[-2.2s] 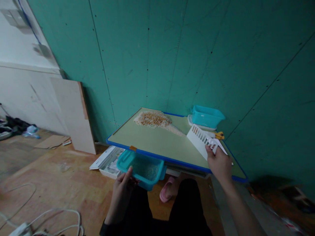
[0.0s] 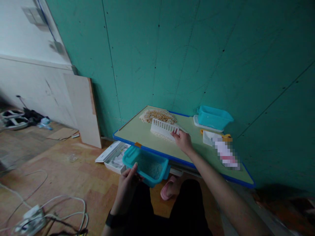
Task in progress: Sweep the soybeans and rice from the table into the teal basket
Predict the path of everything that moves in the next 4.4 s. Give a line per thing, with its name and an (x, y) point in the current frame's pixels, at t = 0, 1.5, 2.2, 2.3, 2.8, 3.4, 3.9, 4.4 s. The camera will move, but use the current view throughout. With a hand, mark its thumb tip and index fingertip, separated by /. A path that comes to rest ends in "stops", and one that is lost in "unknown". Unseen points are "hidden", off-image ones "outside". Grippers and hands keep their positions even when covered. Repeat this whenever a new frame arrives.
teal plastic basket: (146, 165) (146, 165) (148, 165) (148, 166) (148, 165) (151, 166) stops
white slotted plastic plate: (164, 130) (163, 128) (199, 145) (198, 144) (181, 143) (165, 140) (207, 153) (187, 154)
left hand: (137, 163)/(136, 175) (137, 164)/(136, 176) (139, 164)/(138, 175) (140, 164)/(139, 175) (140, 163)/(140, 174) (143, 164)/(142, 176) (146, 167)/(144, 179) (144, 165)/(144, 176)
right hand: (172, 133)/(173, 136) (171, 130)/(173, 133) (208, 150)/(207, 149) (207, 150)/(207, 149) (190, 147)/(190, 149) (174, 144)/(175, 147) (214, 160)/(214, 161) (192, 163)/(195, 167)

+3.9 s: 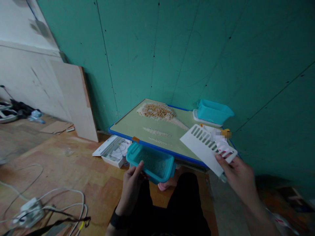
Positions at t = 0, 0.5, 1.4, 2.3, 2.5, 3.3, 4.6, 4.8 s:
white slotted plastic plate: (208, 148) (187, 149) (176, 142) (165, 139) (165, 138) (202, 140) (162, 130) (161, 130)
left hand: (144, 163)/(142, 174) (142, 161)/(142, 171) (139, 159)/(139, 170) stops
right hand: (214, 155)/(214, 156) (193, 158)/(195, 162) (181, 149)/(185, 153) (174, 143)/(175, 145) (174, 142)/(175, 143) (210, 146)/(211, 146) (170, 134)/(172, 137) (168, 133)/(170, 136)

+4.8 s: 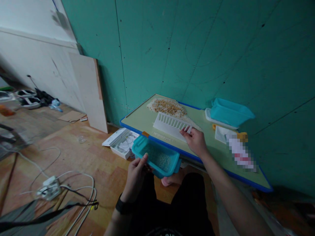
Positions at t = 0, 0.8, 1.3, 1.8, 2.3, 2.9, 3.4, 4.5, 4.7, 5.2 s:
white slotted plastic plate: (172, 127) (171, 133) (171, 133) (172, 136) (189, 140) (213, 142) (194, 132) (168, 131) (169, 131) (191, 138)
right hand: (180, 131)/(181, 134) (180, 137)/(181, 140) (181, 137)/(182, 140) (181, 141)/(181, 143) (200, 146)/(200, 149) (220, 150)/(222, 152) (203, 137)/(203, 137) (177, 135)/(179, 138) (178, 134)/(179, 136) (200, 140)/(200, 140)

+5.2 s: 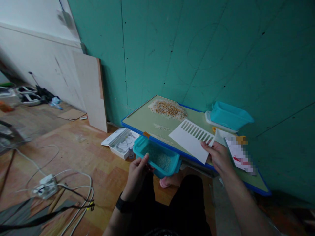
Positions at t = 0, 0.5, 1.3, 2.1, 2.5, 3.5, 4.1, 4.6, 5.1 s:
white slotted plastic plate: (192, 140) (185, 141) (178, 137) (171, 133) (171, 134) (171, 121) (172, 118) (164, 125) (180, 124)
left hand: (148, 155)/(149, 165) (148, 154)/(149, 165) (144, 154)/(144, 165) (141, 155)/(140, 166) (142, 154)/(140, 164) (150, 156)/(147, 165) (147, 155)/(145, 164) unknown
right hand: (201, 142)/(200, 142) (196, 143)/(196, 143) (187, 138)/(187, 140) (180, 134)/(180, 136) (180, 134)/(180, 137) (179, 123)/(182, 126) (180, 121)/(180, 124) (173, 129)/(173, 131) (189, 128)/(188, 131)

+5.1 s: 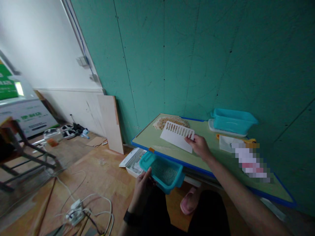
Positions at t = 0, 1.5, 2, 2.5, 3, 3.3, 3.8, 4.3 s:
teal plastic basket: (162, 171) hidden (155, 167) (152, 166) (150, 165) (150, 165) (152, 165) (156, 165)
white slotted plastic plate: (177, 136) (181, 145) (177, 144) (171, 146) (167, 140) (164, 145) (171, 143) (211, 149)
right hand: (184, 138)/(186, 142) (187, 145)/(190, 148) (183, 145)/(185, 147) (176, 146)/(180, 148) (171, 140)/(175, 142) (169, 143)/(173, 145) (178, 144)/(180, 146) (220, 157)/(222, 159)

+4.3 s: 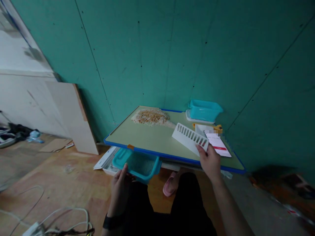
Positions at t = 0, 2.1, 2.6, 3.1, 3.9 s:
white slotted plastic plate: (190, 139) (175, 125) (165, 126) (160, 128) (152, 133)
right hand: (198, 145)/(199, 147) (182, 130)/(181, 127) (174, 130)/(173, 126) (168, 131)/(167, 128) (160, 136)/(162, 137)

